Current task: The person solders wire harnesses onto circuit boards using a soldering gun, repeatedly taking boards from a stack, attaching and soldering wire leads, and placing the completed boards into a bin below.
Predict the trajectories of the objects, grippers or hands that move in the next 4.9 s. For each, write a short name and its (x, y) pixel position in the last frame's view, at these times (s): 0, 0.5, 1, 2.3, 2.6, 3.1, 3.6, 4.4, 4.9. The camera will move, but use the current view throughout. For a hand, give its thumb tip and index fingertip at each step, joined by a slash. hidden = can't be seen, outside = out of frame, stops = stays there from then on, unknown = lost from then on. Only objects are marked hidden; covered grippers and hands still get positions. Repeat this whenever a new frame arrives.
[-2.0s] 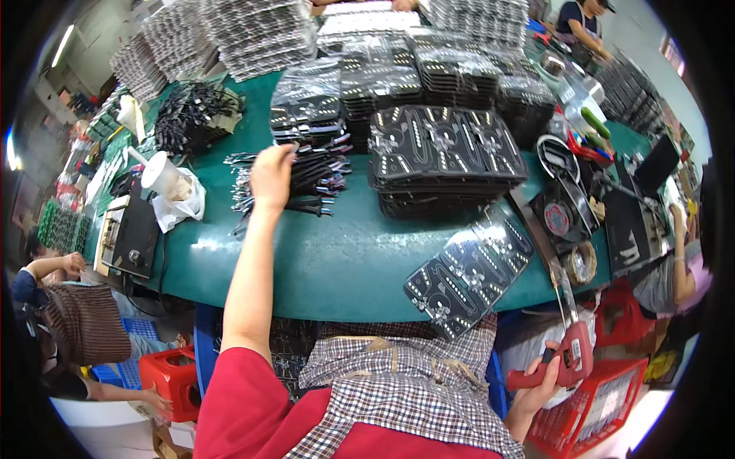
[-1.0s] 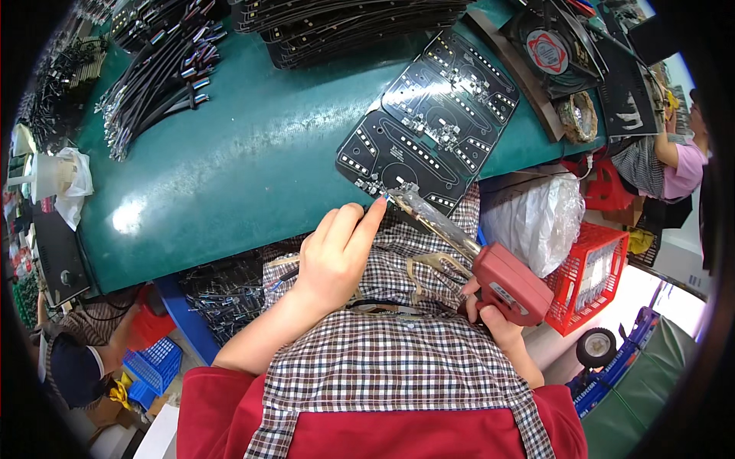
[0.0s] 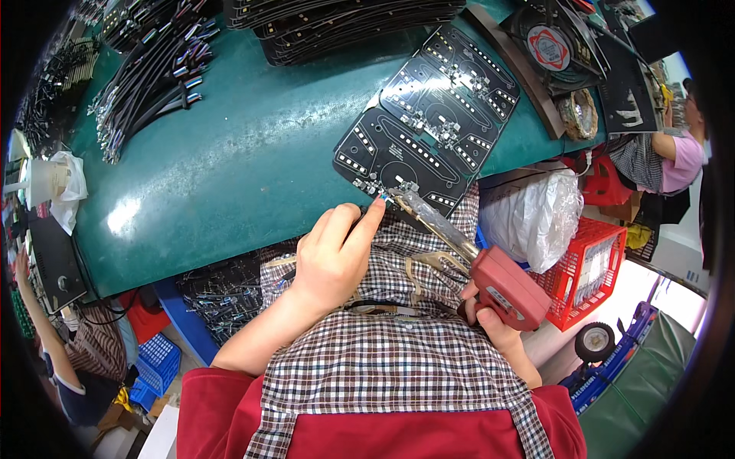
red soldering gun: (496, 275) (496, 280) (490, 283) (489, 286) (487, 285) (484, 285) (495, 283) (491, 277) (489, 278)
black wire harness: (325, 252) (339, 248) (350, 246) (358, 248) (360, 248) stops
left hand: (367, 221)/(375, 203) (359, 231)/(380, 204) (361, 231)/(380, 204) (376, 231)/(387, 207) (371, 229)/(389, 205) (377, 226)/(385, 205) (379, 223)/(384, 206) (373, 231)/(386, 201) (374, 236)/(385, 201)
right hand: (470, 315)/(478, 258) (470, 315)/(476, 263) (457, 319)/(473, 271) (456, 322)/(465, 286) (456, 321)/(461, 290) (457, 315)/(465, 284) (470, 316)/(476, 271) (463, 313)/(475, 266) (462, 314)/(475, 270)

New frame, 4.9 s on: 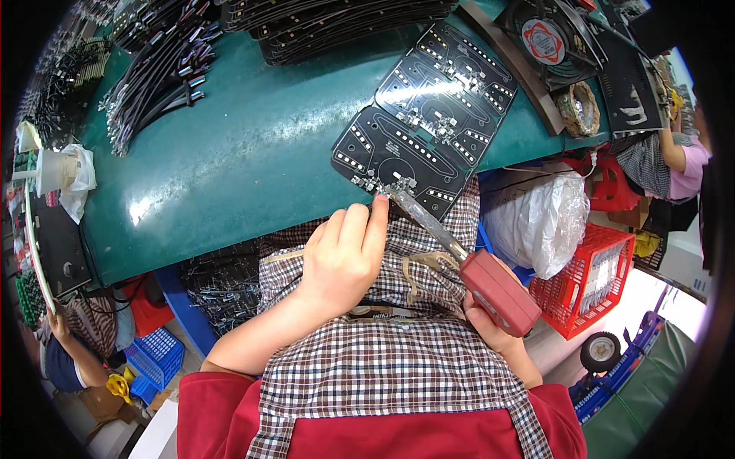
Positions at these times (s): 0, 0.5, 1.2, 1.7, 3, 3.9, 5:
red soldering gun: (486, 279) (492, 279) (509, 280) (538, 249) (553, 227) (544, 227) (522, 234)
black wire harness: (356, 246) (356, 245) (358, 245) (341, 262) (341, 262) (341, 262) hidden
black wire harness: hidden hidden hidden (166, 105) (155, 125) (316, 175) (329, 188)
left hand: (368, 231)/(378, 196) (370, 229)/(378, 194) (372, 228)/(380, 194) (231, 120)/(222, 97) (102, 82)/(109, 90) (404, 162)/(415, 132) (398, 172)/(412, 147)
right hand: (457, 314)/(472, 270) (459, 313)/(467, 284) (472, 311)/(484, 275) (516, 287)/(508, 249) (535, 261)/(535, 220) (531, 263)/(521, 218) (498, 275)/(502, 220)

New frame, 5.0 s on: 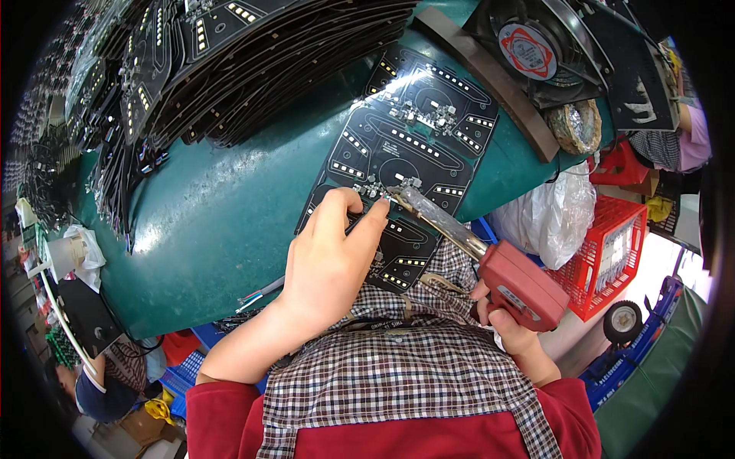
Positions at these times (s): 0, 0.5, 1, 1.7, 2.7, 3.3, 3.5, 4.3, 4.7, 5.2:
red soldering gun: (506, 271) (504, 273) (503, 272) (512, 273) (505, 273) (503, 274) (516, 272) (507, 279) (499, 284) (505, 289)
black wire harness: (301, 262) (305, 265) (307, 266) (309, 268) (303, 272) (304, 271) (304, 271) (314, 269) stops
right hand: (478, 317)/(488, 253) (479, 317)/(486, 262) (479, 312)/(490, 257) (488, 320)/(494, 251) (482, 319)/(486, 260) (477, 317)/(489, 257) (495, 320)/(497, 250) (486, 325)/(490, 262) (470, 315)/(482, 265) (470, 327)/(481, 276)

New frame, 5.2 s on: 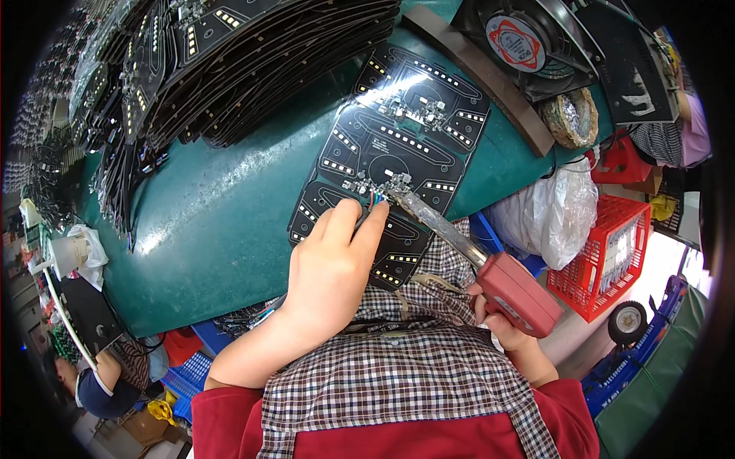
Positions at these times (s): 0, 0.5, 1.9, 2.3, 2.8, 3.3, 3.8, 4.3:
red soldering gun: (505, 282) (504, 279) (500, 274) (498, 273) (549, 261) (545, 242) (548, 236) (553, 217)
black wire harness: (317, 262) (333, 256) (325, 260) (327, 259) (319, 270) (336, 250) (336, 250) hidden
black wire harness: hidden hidden hidden hidden hidden (125, 152) (226, 174) (341, 184)
left hand: (361, 243)/(379, 203) (362, 236)/(379, 206) (373, 236)/(384, 202) (377, 235)/(385, 201) (385, 236)/(394, 199) (147, 143)/(136, 133) (256, 157)/(251, 119) (383, 168)/(398, 131)
right hand: (470, 321)/(481, 271) (471, 320)/(478, 269) (472, 312)/(484, 259) (471, 309)/(479, 265) (527, 301)/(527, 248) (529, 282)/(530, 239) (527, 276)/(532, 227) (536, 260)/(533, 204)

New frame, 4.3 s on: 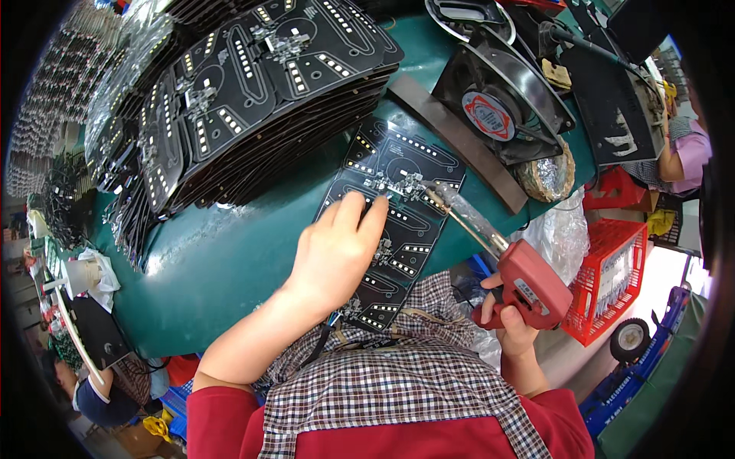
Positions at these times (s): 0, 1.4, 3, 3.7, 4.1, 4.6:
red soldering gun: (524, 271) (513, 254) (505, 253) (509, 257) (508, 259) (510, 264)
right hand: (503, 313)/(507, 258) (500, 296)/(496, 247) (488, 301)/(486, 255) (493, 303)/(487, 268) (487, 305)/(486, 268) (485, 311)/(489, 254)

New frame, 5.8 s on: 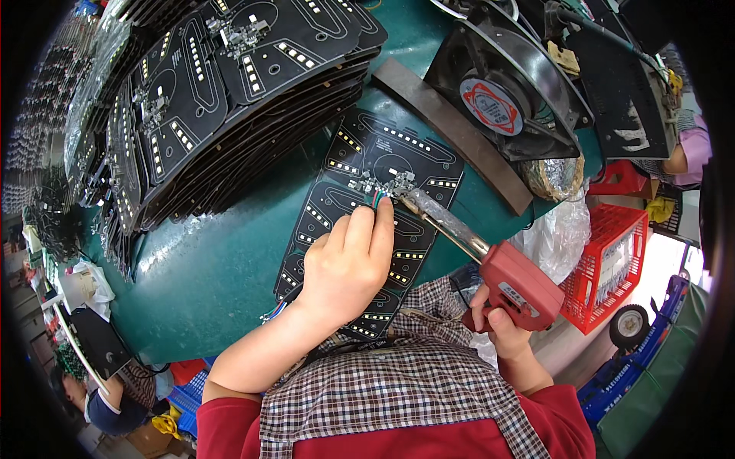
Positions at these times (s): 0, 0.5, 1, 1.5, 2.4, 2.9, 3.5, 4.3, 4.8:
red soldering gun: (509, 273) (500, 276) (504, 277) (542, 321) (522, 307) (542, 324) (557, 286) (562, 287) (559, 296)
black circuit board panel: (371, 221) (371, 221) (371, 221) (358, 216) (252, 378) hidden hidden hidden hidden
black circuit board panel: (184, 85) (184, 85) (184, 85) (184, 85) (184, 85) (184, 85) (176, 55) (220, 58) (240, 52)
left hand: (372, 233)/(380, 198) (371, 235)/(382, 200) (372, 230)/(382, 195) (394, 299)/(384, 246) (243, 391)/(237, 391) (193, 320)/(159, 307) (143, 150)/(127, 128) (192, 170)/(180, 115) (180, 126)/(155, 41)
right hand: (488, 317)/(489, 264) (472, 308)/(472, 287) (478, 317)/(479, 271) (517, 348)/(536, 307) (497, 330)/(511, 285) (514, 346)/(540, 309) (530, 310)/(552, 278) (538, 310)/(557, 281) (533, 321)/(554, 287)

